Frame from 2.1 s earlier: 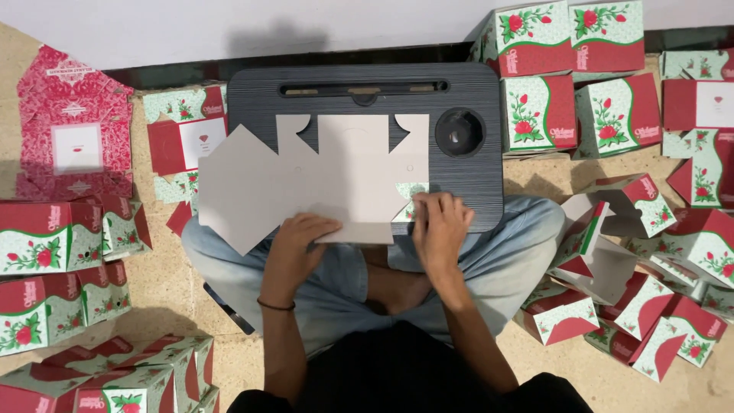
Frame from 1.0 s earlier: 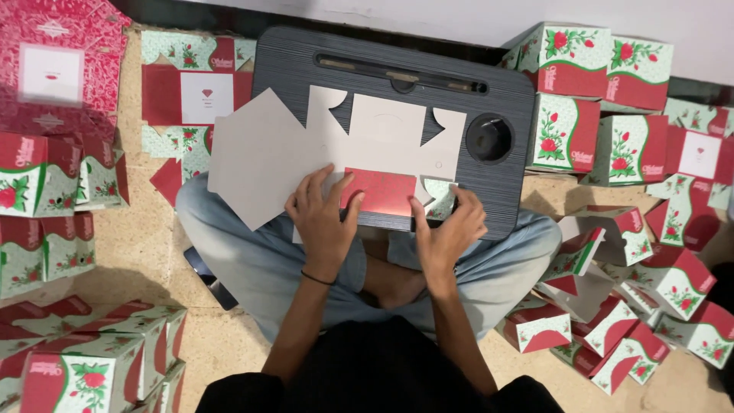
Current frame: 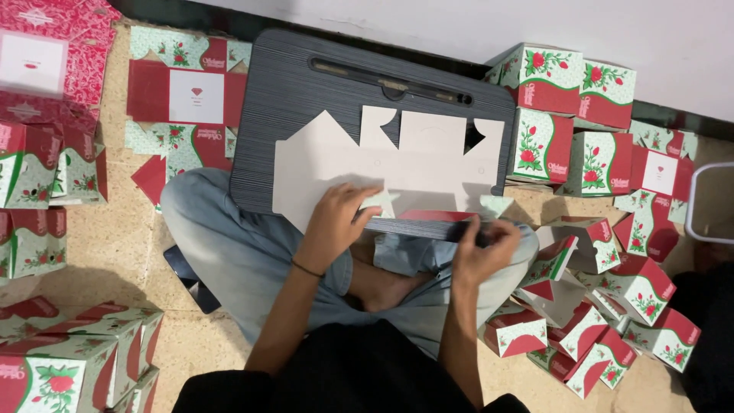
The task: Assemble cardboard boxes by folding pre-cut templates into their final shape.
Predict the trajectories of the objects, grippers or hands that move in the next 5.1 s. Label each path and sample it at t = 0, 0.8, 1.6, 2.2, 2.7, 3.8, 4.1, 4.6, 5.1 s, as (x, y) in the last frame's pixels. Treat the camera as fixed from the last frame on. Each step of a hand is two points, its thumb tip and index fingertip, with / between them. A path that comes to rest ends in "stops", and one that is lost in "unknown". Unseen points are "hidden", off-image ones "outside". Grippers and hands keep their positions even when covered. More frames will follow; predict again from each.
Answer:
red and green rose-print cardboard box: (392, 174) (395, 158) (403, 150) (405, 150) (410, 156) (421, 161) (422, 162) (417, 158) (413, 158)
left hand: (382, 211)/(381, 189) (380, 232)/(367, 174) (345, 189)/(281, 139) (321, 193)/(268, 167) (311, 216)/(294, 201) (314, 183)/(301, 180) (316, 200)/(305, 178) (184, 238)/(177, 227) (196, 252)/(185, 245)
right hand: (475, 215)/(493, 221) (395, 197)/(410, 193) (356, 192)/(392, 192) (374, 187)/(387, 193) (372, 201)/(381, 204) stops

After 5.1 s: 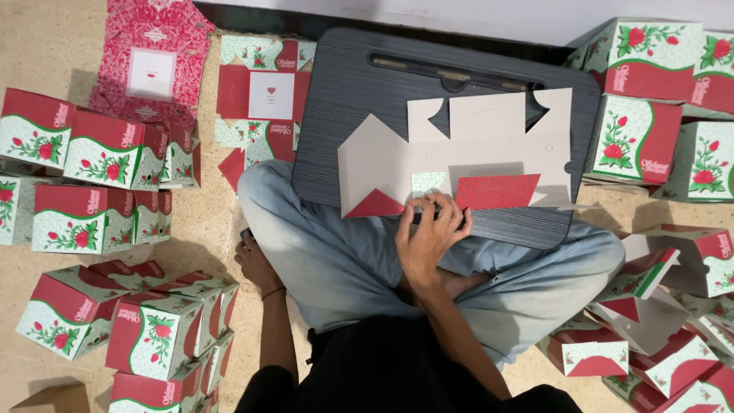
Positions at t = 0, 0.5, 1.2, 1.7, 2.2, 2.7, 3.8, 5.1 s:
red and green rose-print cardboard box: (454, 157) (449, 156) (418, 184) (407, 172) (472, 234) (528, 188) (501, 160) (470, 166)
left hand: (253, 239)/(243, 231) (245, 252)/(232, 242) (434, 312)/(430, 249) (398, 257)/(389, 234) (387, 270)/(397, 238) (399, 224)/(430, 200) (414, 166)/(412, 162) (405, 175)/(386, 172)
right hand: (411, 204)/(414, 207) (479, 243)/(476, 241) (457, 271)/(455, 264) (480, 269)/(486, 259) (497, 251)/(510, 250) (536, 233)/(541, 229) (432, 179)/(451, 165) (412, 180)/(447, 162)

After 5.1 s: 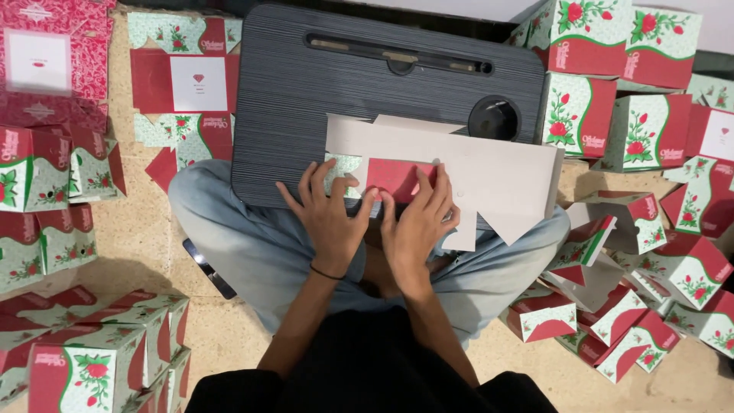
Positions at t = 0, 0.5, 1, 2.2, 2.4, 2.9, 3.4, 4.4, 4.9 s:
red and green rose-print cardboard box: (442, 174) (435, 174) (391, 167) (394, 162) (393, 165) (369, 151) (369, 124) (369, 125) (472, 216)
left hand: (374, 189)/(353, 188) (369, 188)/(354, 182) (338, 191)/(351, 190) (392, 195)/(345, 159) (395, 195)/(347, 163) (369, 180)/(340, 151) (409, 184)/(366, 144) (409, 182)/(366, 147) (272, 267)/(270, 229)
right hand: (381, 193)/(418, 173) (456, 208)/(466, 198) (422, 211)/(422, 213) (432, 248)/(459, 220) (468, 232)/(461, 221) (433, 194)/(450, 201) (425, 184)/(442, 190) (460, 199)/(483, 199) (603, 246)/(603, 253)

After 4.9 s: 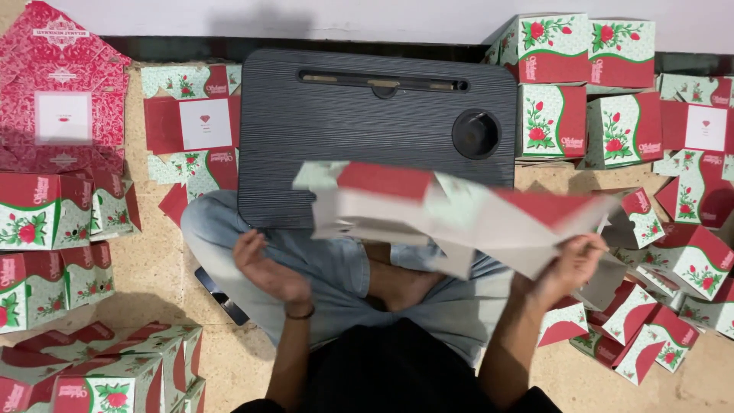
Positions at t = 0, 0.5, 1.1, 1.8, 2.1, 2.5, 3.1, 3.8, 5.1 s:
red and green rose-print cardboard box: (453, 218) (463, 304) (333, 165) (361, 177) (364, 179) (360, 175) (357, 173) (368, 160) (386, 163)
left hand: (257, 276)/(256, 241) (368, 359)/(397, 288) (338, 218)/(344, 198) (359, 228)/(354, 201) (388, 205)/(383, 208) (391, 203)/(379, 204) (382, 210)/(390, 195) (334, 200)/(326, 177) (380, 247)/(390, 210)
right hand: (578, 235)/(579, 241) (596, 234)/(598, 233) (559, 242)/(560, 238) (466, 226)/(453, 224) (467, 225)/(453, 222) (442, 215)/(445, 211) (426, 215)/(436, 201) (430, 215)/(426, 215) (385, 248)/(384, 238)

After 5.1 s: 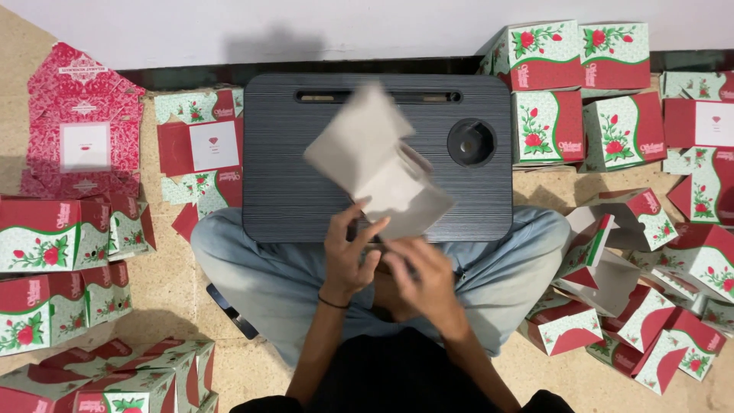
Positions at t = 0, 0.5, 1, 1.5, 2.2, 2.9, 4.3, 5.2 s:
red and green rose-print cardboard box: (381, 172) (390, 186) (404, 177) (422, 184) (420, 185) (422, 185) (412, 179) (386, 154)
left hand: (377, 255)/(387, 218) (370, 240)/(360, 205) (370, 223)/(372, 220) (383, 221)/(389, 222) (383, 224)/(389, 226) (389, 224)/(389, 228) (373, 217)/(379, 225) (398, 210)/(396, 221)
right hand: (384, 255)/(382, 245) (408, 265)/(390, 255) (398, 225)/(397, 226) (415, 224)/(412, 224) (415, 228)/(402, 234) (409, 227)/(397, 234) (402, 218)/(394, 221) (431, 227)/(407, 227)

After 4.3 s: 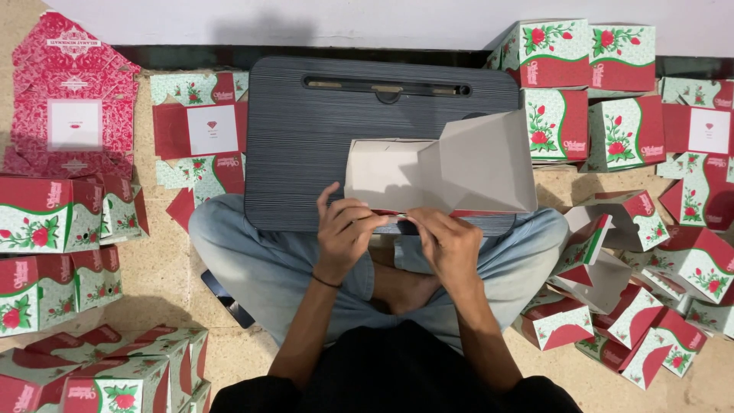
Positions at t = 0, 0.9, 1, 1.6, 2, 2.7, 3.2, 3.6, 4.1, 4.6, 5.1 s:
red and green rose-print cardboard box: (424, 174) (398, 148) (394, 153) (419, 153) (419, 158) (425, 157) (423, 151) (422, 153) (414, 147) (246, 174) (160, 240)
left hand: (382, 212)/(389, 219) (408, 205)/(406, 216) (427, 224)/(423, 214) (372, 173)/(367, 143) (382, 190)/(374, 147) (391, 196)/(391, 164) (387, 189)/(396, 172) (384, 194)/(392, 186) (400, 229)/(351, 115) (288, 209)/(199, 194) (185, 262)/(134, 274)
right hand: (412, 214)/(404, 216) (441, 223)/(417, 222) (461, 217)/(449, 214) (478, 153)/(475, 118) (471, 172)/(468, 137) (454, 191)/(458, 169) (451, 187)/(460, 171) (454, 191)/(452, 179) (457, 180)/(482, 148) (446, 181)/(462, 151) (439, 185)/(455, 155)

